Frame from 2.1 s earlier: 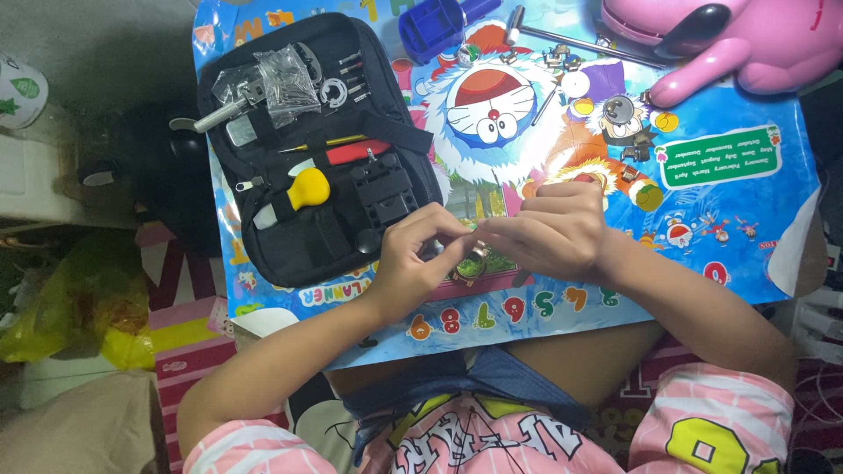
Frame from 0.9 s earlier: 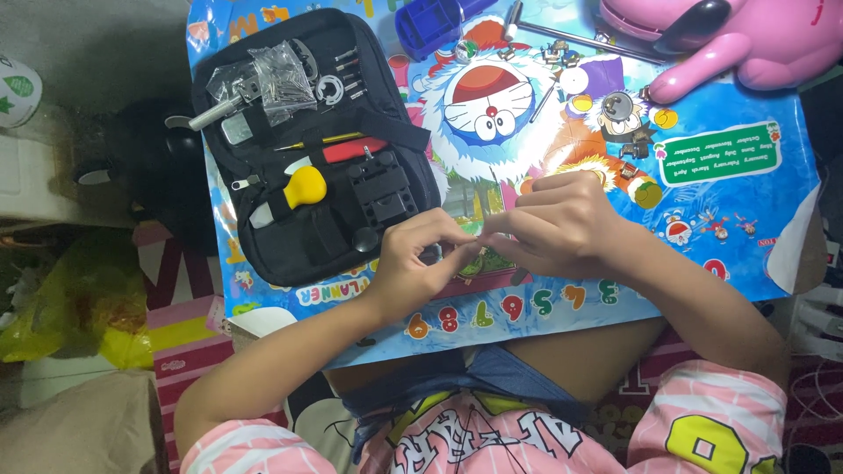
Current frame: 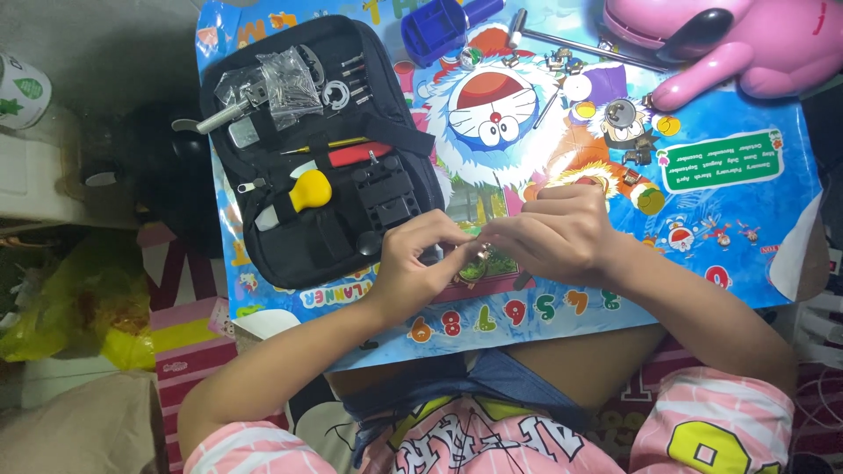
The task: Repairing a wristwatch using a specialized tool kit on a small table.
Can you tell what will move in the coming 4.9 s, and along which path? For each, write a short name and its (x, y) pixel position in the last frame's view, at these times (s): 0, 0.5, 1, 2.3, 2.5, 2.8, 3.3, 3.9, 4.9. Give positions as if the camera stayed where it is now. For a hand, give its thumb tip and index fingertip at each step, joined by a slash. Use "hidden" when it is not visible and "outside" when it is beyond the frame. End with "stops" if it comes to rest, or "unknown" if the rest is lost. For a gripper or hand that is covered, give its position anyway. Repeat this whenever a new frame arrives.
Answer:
left hand: (478, 243)/(481, 243) (476, 242)/(479, 239) (478, 241)/(481, 238) (460, 230)/(468, 235) (465, 230)/(467, 247) stops
right hand: (492, 225)/(489, 227) (489, 224)/(489, 229) (490, 220)/(490, 226) (490, 225)/(482, 225) (486, 222)/(489, 228) (498, 219)/(505, 216) (604, 72)/(612, 73) (659, 53)/(669, 45) (647, 38)/(660, 47)

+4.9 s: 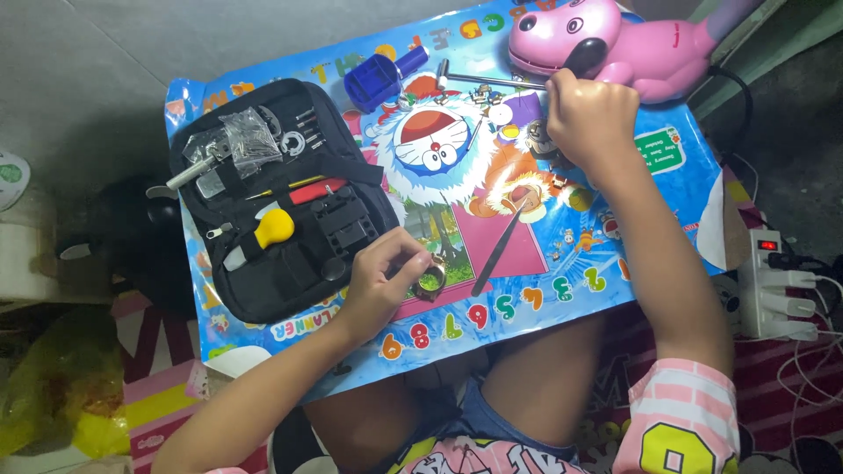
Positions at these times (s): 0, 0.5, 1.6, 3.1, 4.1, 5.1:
thin silver screwdriver: (474, 136) (466, 139) (471, 148) (450, 179) (465, 168) (463, 166)
right hand: (554, 82)/(566, 87) (486, 144)/(477, 128) (496, 135)/(489, 131) (463, 180)/(460, 173) (476, 162)/(476, 153) (479, 168)/(482, 165)

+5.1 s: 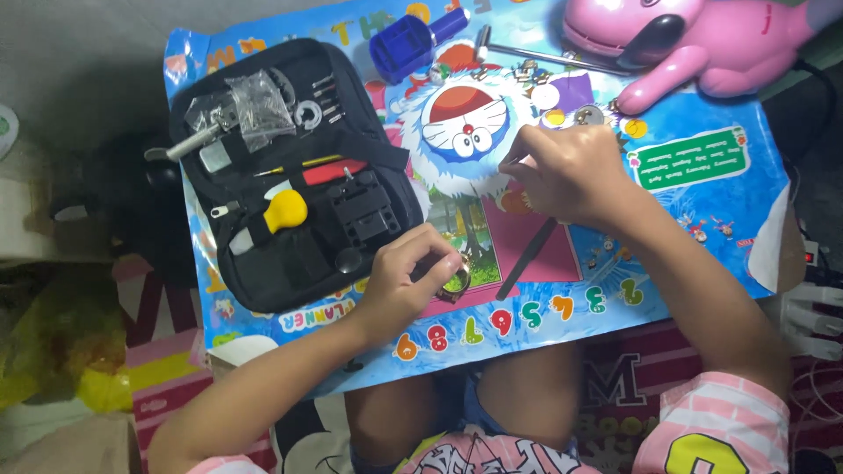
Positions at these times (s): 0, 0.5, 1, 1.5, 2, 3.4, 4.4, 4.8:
thin silver screwdriver: (507, 162) (499, 169) (503, 161) (502, 161) (501, 160) (502, 159) (504, 155) (534, 120)
right hand: (515, 158)/(519, 154) (506, 167)/(511, 160) (514, 152)/(517, 149) (510, 153)/(516, 148) (515, 152)/(518, 147) (517, 151)/(520, 147) (519, 147)/(524, 143) (549, 104)/(546, 101)

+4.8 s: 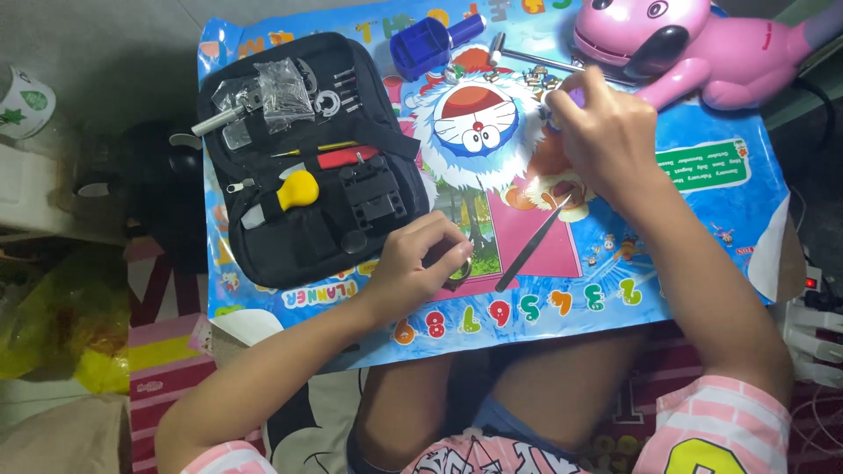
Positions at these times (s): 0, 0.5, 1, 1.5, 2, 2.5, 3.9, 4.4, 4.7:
thin silver screwdriver: (548, 113) (539, 93) (543, 90) stops
small round watch movement: (452, 74) (452, 74) (453, 66) (493, 147) (473, 216) (464, 223) (471, 222) (473, 229) (477, 238)
left hand: (465, 250)/(462, 255) (461, 247)/(460, 253) (462, 247)/(459, 255) (462, 239)/(462, 253) (463, 236)/(467, 202) (463, 231)/(460, 213) (463, 224)/(463, 217) (460, 223)/(460, 229) (464, 239)/(460, 240)
right hand: (561, 103)/(559, 100) (556, 100)/(544, 82) (453, 76)/(463, 39) (503, 140)/(488, 136) (487, 211)/(472, 197) (478, 227)/(466, 208) (482, 219)/(474, 207) (485, 219)/(478, 215) (484, 224)/(477, 220)

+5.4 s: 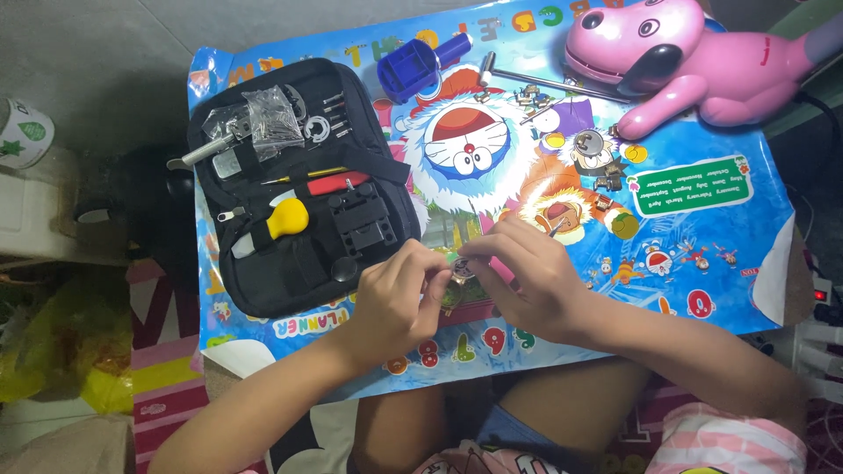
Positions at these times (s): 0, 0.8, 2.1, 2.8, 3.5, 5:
small round watch movement: (461, 267) (445, 275) (461, 269) (459, 269) (460, 267) (461, 278)
left hand: (449, 271)/(448, 267) (430, 271)/(432, 274) (452, 285)/(453, 270) (447, 274)/(454, 267) (445, 271)/(450, 259) (451, 285)/(458, 269)
right hand: (473, 254)/(460, 249) (452, 264)/(441, 258) (485, 301)/(469, 276) (477, 306)/(465, 271) (477, 306)/(462, 270) (479, 290)/(469, 281)

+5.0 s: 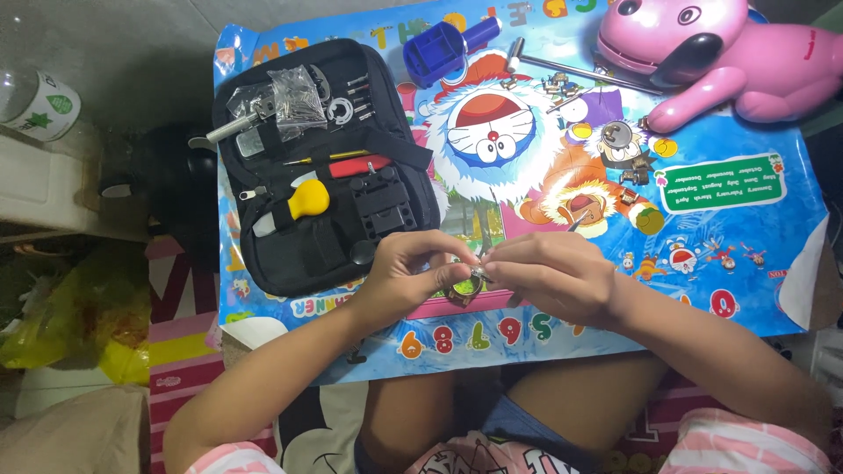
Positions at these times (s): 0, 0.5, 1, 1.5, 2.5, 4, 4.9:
small round watch movement: (479, 267) (488, 260) (483, 247) (476, 246) (567, 130) (553, 87) (553, 87)
left hand: (469, 273)/(476, 258) (472, 282)/(478, 253) (473, 264)/(472, 249) (473, 258)/(466, 242) (469, 257)/(465, 239) (457, 253)/(460, 228) (458, 257)/(463, 234)
right hand: (498, 280)/(488, 270) (505, 259)/(493, 258) (503, 240)/(491, 239) (499, 243)/(485, 240) (581, 137)/(584, 121) (618, 91)/(619, 71) (625, 113)/(602, 88)

